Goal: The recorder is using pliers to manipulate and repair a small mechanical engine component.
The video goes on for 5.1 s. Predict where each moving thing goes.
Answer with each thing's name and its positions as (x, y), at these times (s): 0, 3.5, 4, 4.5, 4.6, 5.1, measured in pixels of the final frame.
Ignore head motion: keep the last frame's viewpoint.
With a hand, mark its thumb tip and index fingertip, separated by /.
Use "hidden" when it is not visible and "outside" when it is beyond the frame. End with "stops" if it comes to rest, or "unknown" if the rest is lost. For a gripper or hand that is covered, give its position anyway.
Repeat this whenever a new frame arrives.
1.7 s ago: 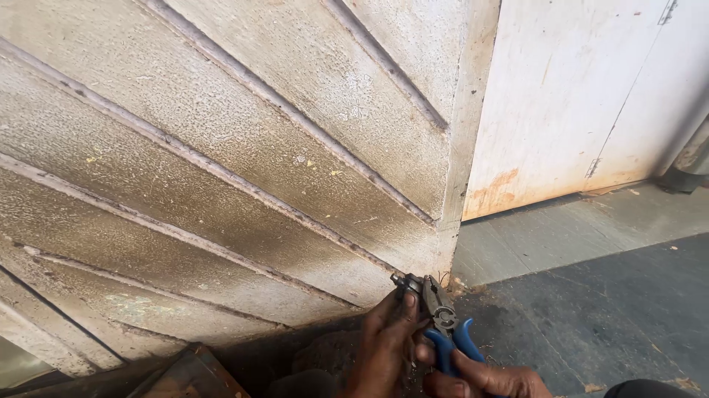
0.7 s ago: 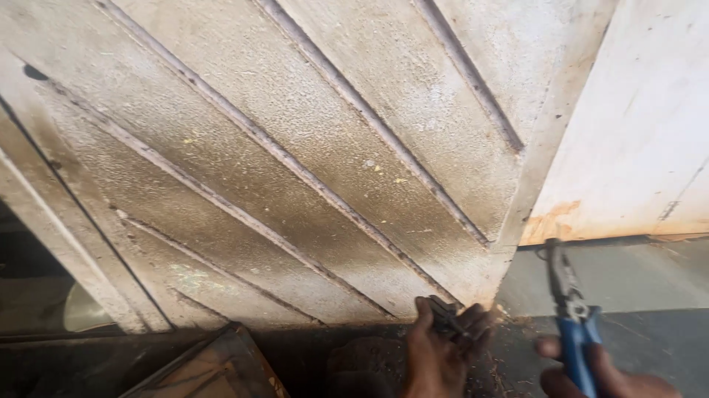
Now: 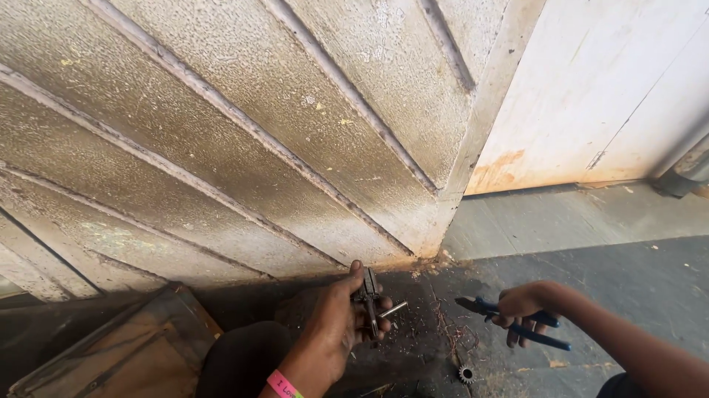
blue-handled pliers: (504, 316) hidden hidden (415, 367) (407, 365) (405, 354)
small slotted motor armature: (370, 296) (360, 298) (362, 309) (362, 302) (355, 297) (344, 280)
left hand: (354, 267)/(377, 293) (343, 313)/(366, 294) (347, 301)/(374, 299) (352, 315)/(370, 287) (353, 308)/(362, 283) (363, 291)/(343, 282)

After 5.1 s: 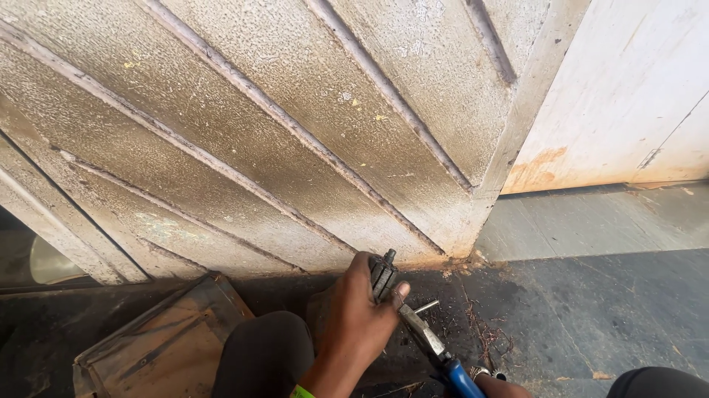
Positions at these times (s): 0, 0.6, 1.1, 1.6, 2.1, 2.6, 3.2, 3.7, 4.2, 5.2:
blue-handled pliers: (442, 357) (482, 347) (563, 336) (519, 292) (460, 330) (456, 334) (461, 338) (529, 313) (469, 355) (474, 376)
small slotted motor armature: (383, 276) (321, 255) (362, 266) (381, 276) (389, 291) (402, 292) (413, 295) (366, 266) (403, 289) (413, 313)
left hand: (403, 288)/(382, 279) (346, 251)/(331, 263) (393, 272)/(378, 282) (405, 285)/(398, 272) (393, 287)/(396, 282) (389, 295)/(409, 282) (393, 296)/(418, 279) (398, 286)/(382, 258) (399, 326)/(423, 293) (395, 357)/(449, 328)
right hand: (474, 385)/(467, 372) (494, 383)/(504, 377) (549, 338)/(563, 347) (512, 295)/(520, 301) (482, 370)/(488, 344) (470, 368)/(486, 377) (472, 376)/(482, 385) (518, 330)/(532, 357) (501, 387)/(479, 385) (512, 392)/(499, 397)

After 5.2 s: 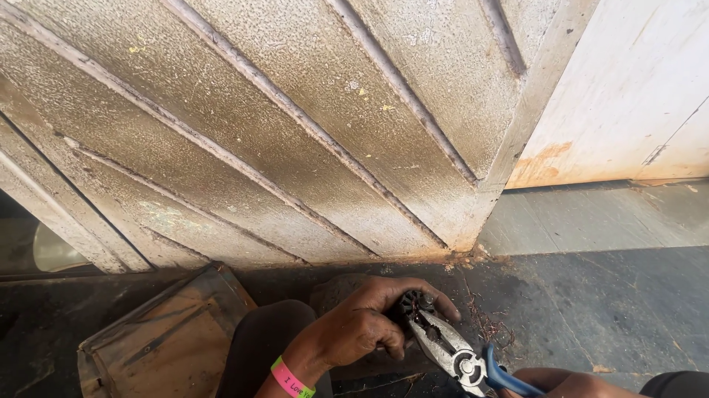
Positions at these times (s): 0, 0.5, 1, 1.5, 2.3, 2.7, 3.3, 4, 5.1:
blue-handled pliers: (471, 370) (467, 353) (477, 366) (488, 381) (467, 363) (482, 331) (473, 336) (465, 330) (474, 320)
small slotted motor armature: (412, 305) (402, 299) (407, 295) (422, 317) (415, 292) (405, 282) (400, 274) (414, 278) (425, 272)
left hand: (393, 348)/(447, 320) (414, 342)/(433, 307) (434, 322)/(423, 313) (455, 350)/(439, 333) (442, 326)/(431, 309) (426, 306)/(430, 279) (382, 233)/(411, 258) (413, 242)/(416, 275) (421, 238)/(446, 269)
right hand: (509, 386)/(496, 392) (501, 366)/(488, 373) unknown

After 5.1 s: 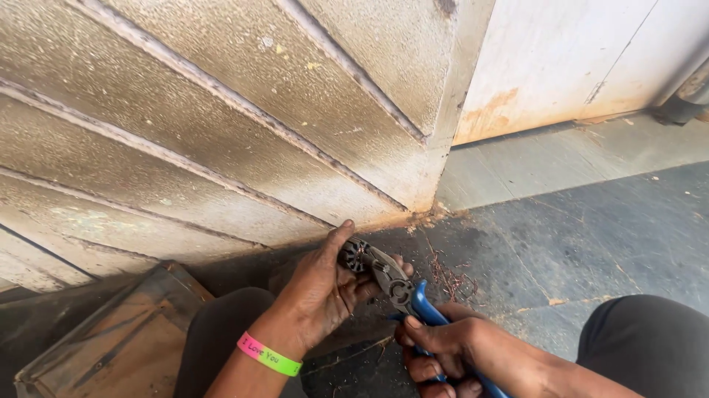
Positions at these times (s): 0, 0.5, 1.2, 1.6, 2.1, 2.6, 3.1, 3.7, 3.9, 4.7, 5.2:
blue-handled pliers: (405, 298) (403, 302) (406, 306) (459, 260) (450, 280) (431, 298) (412, 309) (411, 307) (410, 307) (409, 299) (400, 312)
small slotted motor armature: (356, 255) (350, 248) (343, 236) (393, 260) (378, 269) (340, 246) (350, 253) (361, 260) (361, 262) (362, 254) (348, 253)
left hand: (347, 220)/(378, 248) (340, 211)/(378, 240) (356, 210)/(367, 246) (375, 217)/(382, 271) (366, 261)/(399, 275) (316, 215)/(367, 237) (329, 219)/(363, 235) (358, 230)/(383, 261) (362, 234)/(384, 264) (351, 224)/(377, 246) (333, 243)/(375, 241)
right hand: (407, 323)/(411, 340) (425, 321)/(414, 337) (422, 321)/(415, 338) (465, 247)/(455, 260) (464, 302)/(450, 316) (448, 323)/(435, 323) (417, 339)/(428, 337) (417, 338)/(443, 351) (416, 337)/(442, 346) (405, 332)/(418, 339) (398, 337)/(405, 351)

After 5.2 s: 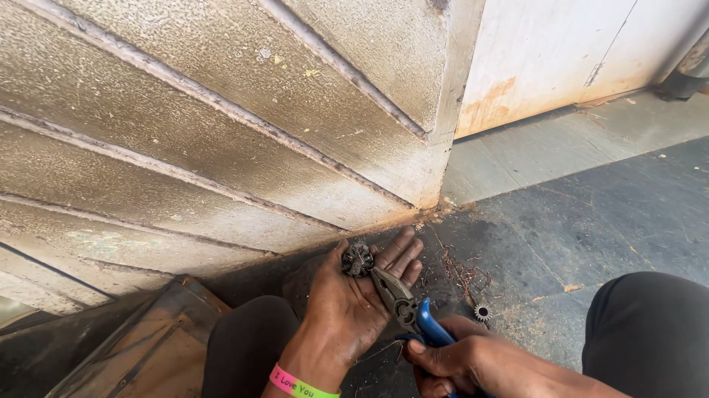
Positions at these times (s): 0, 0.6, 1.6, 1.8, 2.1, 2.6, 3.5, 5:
blue-handled pliers: (412, 316) (438, 302) (428, 272) (432, 267) (440, 228) (425, 225) (416, 221) (431, 218)
small slotted motor armature: (357, 260) (359, 278) (363, 274) (371, 272) (389, 274) (395, 278) (349, 285) (402, 271)
left hand: (341, 251)/(382, 247) (364, 243)/(378, 259) (351, 236)/(367, 260) (361, 233)/(373, 260) (377, 235)/(401, 265) (391, 257)/(407, 276) (403, 292)/(368, 295) (436, 289)/(429, 296)
right hand: (412, 342)/(419, 355) (444, 326)/(466, 327) (442, 292)/(441, 266) (452, 281)/(459, 269) (464, 220)/(460, 219) (441, 218)/(439, 207) (412, 191)/(419, 181) (434, 221)/(430, 203)

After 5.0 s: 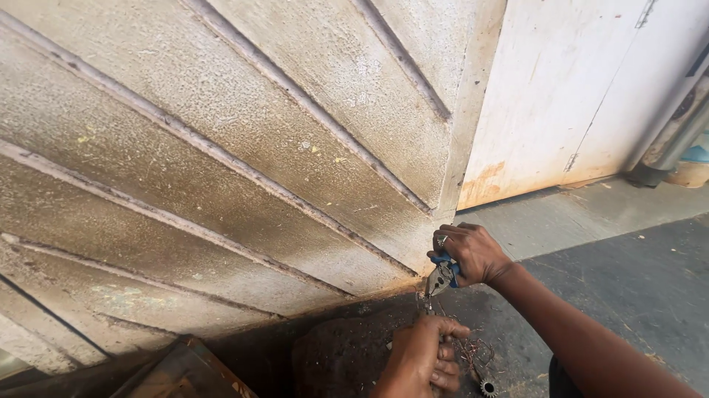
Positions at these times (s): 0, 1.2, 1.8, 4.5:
blue-handled pliers: (445, 270) (481, 259) (469, 258) (411, 340)
small slotted motor armature: (424, 318) (412, 333) (408, 333) (369, 278)
left hand: (456, 335)/(450, 342) (466, 332)/(435, 345) (427, 316)/(428, 350) (351, 242)/(375, 267)
right hand: (448, 273)/(444, 256) (459, 224)/(486, 236) (453, 225)/(481, 234) (445, 357)/(438, 367)

